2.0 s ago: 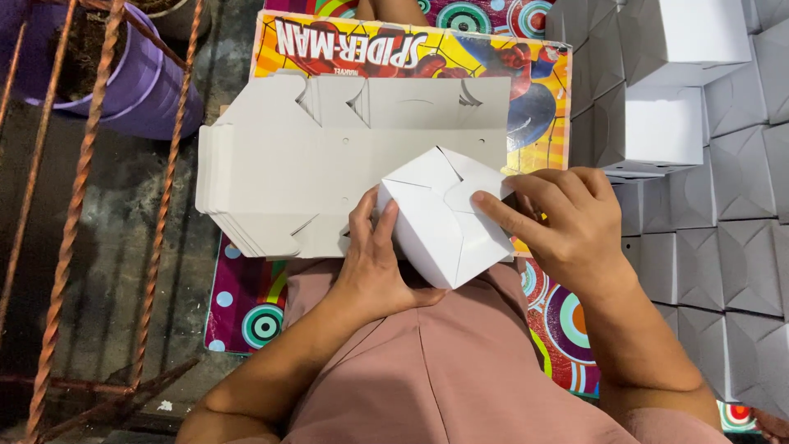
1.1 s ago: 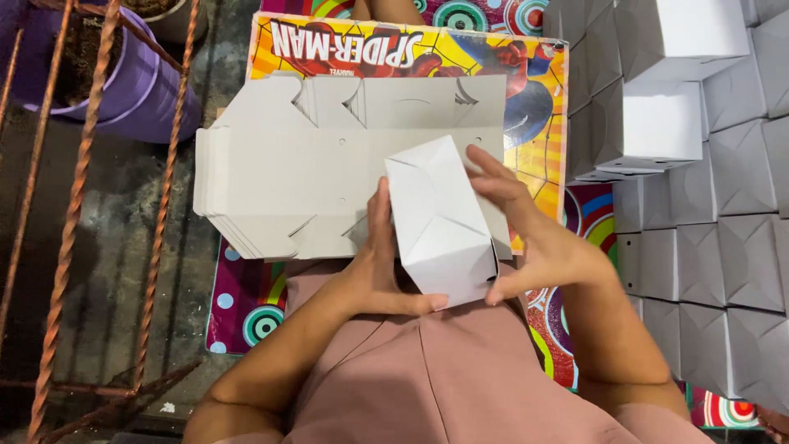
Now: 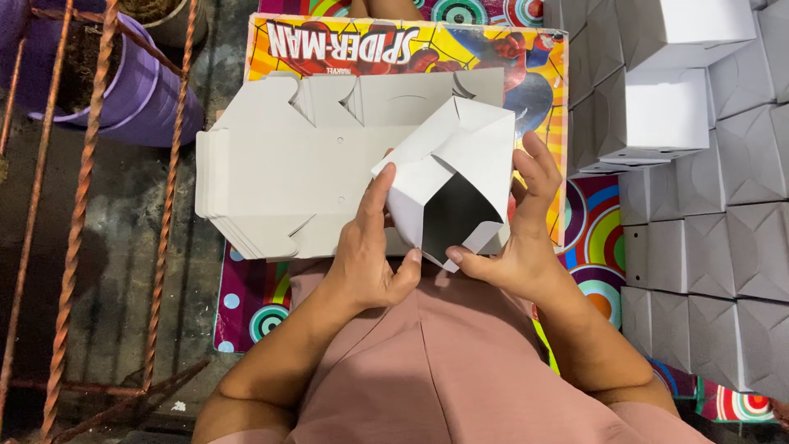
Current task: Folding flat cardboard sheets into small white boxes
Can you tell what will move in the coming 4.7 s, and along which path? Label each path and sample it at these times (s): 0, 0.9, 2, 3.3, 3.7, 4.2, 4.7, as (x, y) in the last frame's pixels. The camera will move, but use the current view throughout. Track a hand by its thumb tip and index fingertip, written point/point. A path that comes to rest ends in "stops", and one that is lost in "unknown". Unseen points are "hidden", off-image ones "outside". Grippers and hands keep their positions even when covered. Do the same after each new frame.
folded white cardboard box: (449, 179) (445, 168) (710, 93) stops
die-cut white cardboard sheet: (357, 164) (357, 164) (357, 164) (368, 158) (375, 158) (381, 171) (397, 171)
left hand: (414, 249)/(383, 167) (427, 233)/(378, 171) (436, 226)/(414, 176) (410, 195)/(409, 196) (429, 204)/(425, 207) (440, 221)/(444, 213) (429, 361)/(426, 367)
right hand: (447, 251)/(517, 154) (437, 262)/(484, 170) (691, 139)/(752, 141) (525, 205)/(524, 200) (496, 200)/(487, 204) (494, 208)/(493, 195) (560, 191)/(576, 180)

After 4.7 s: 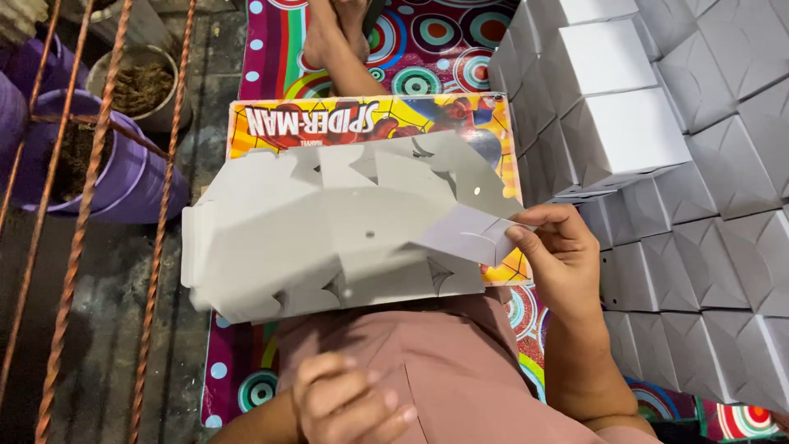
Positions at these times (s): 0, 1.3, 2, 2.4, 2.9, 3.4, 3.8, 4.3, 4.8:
die-cut white cardboard sheet: (364, 228) (394, 204) (396, 196) (421, 241) (417, 253) (433, 250) (444, 251) (454, 246) (449, 253)
left hand: (410, 409)/(406, 415) (426, 263)/(433, 230) (418, 278)/(423, 268) (360, 265)/(375, 282) (400, 342)/(379, 197) (426, 297)/(437, 280) (396, 262)/(403, 253) (410, 262)/(418, 260) (430, 267)/(431, 268)
right hand: (513, 231)/(524, 221) (471, 247)/(473, 246) (462, 266)/(466, 251) (596, 198)/(563, 171) (443, 284)/(516, 192) (478, 216)/(456, 201) (519, 193)/(517, 165) (479, 238)/(487, 198) (479, 358)/(446, 242)

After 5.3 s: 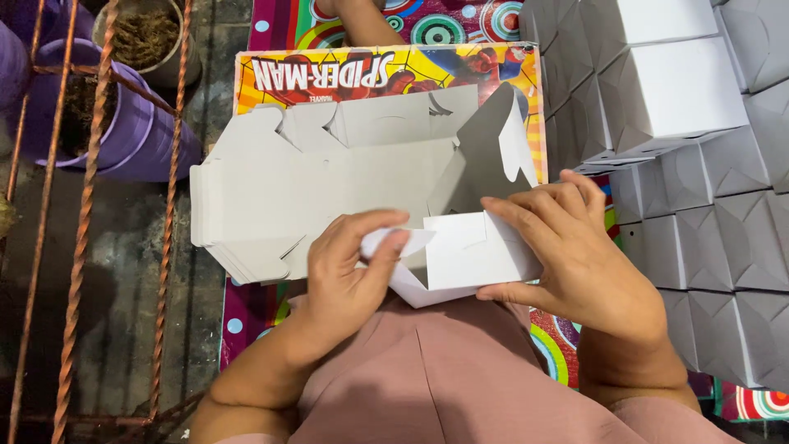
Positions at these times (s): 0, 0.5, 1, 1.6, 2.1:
left hand: (400, 234)/(399, 218) (449, 236)/(448, 174) (421, 241)/(420, 230) (438, 241)/(434, 213) (445, 256)/(418, 223)
right hand: (479, 300)/(486, 203) (473, 306)/(476, 217) (476, 300)/(490, 209) (460, 302)/(478, 214) (456, 301)/(472, 215)

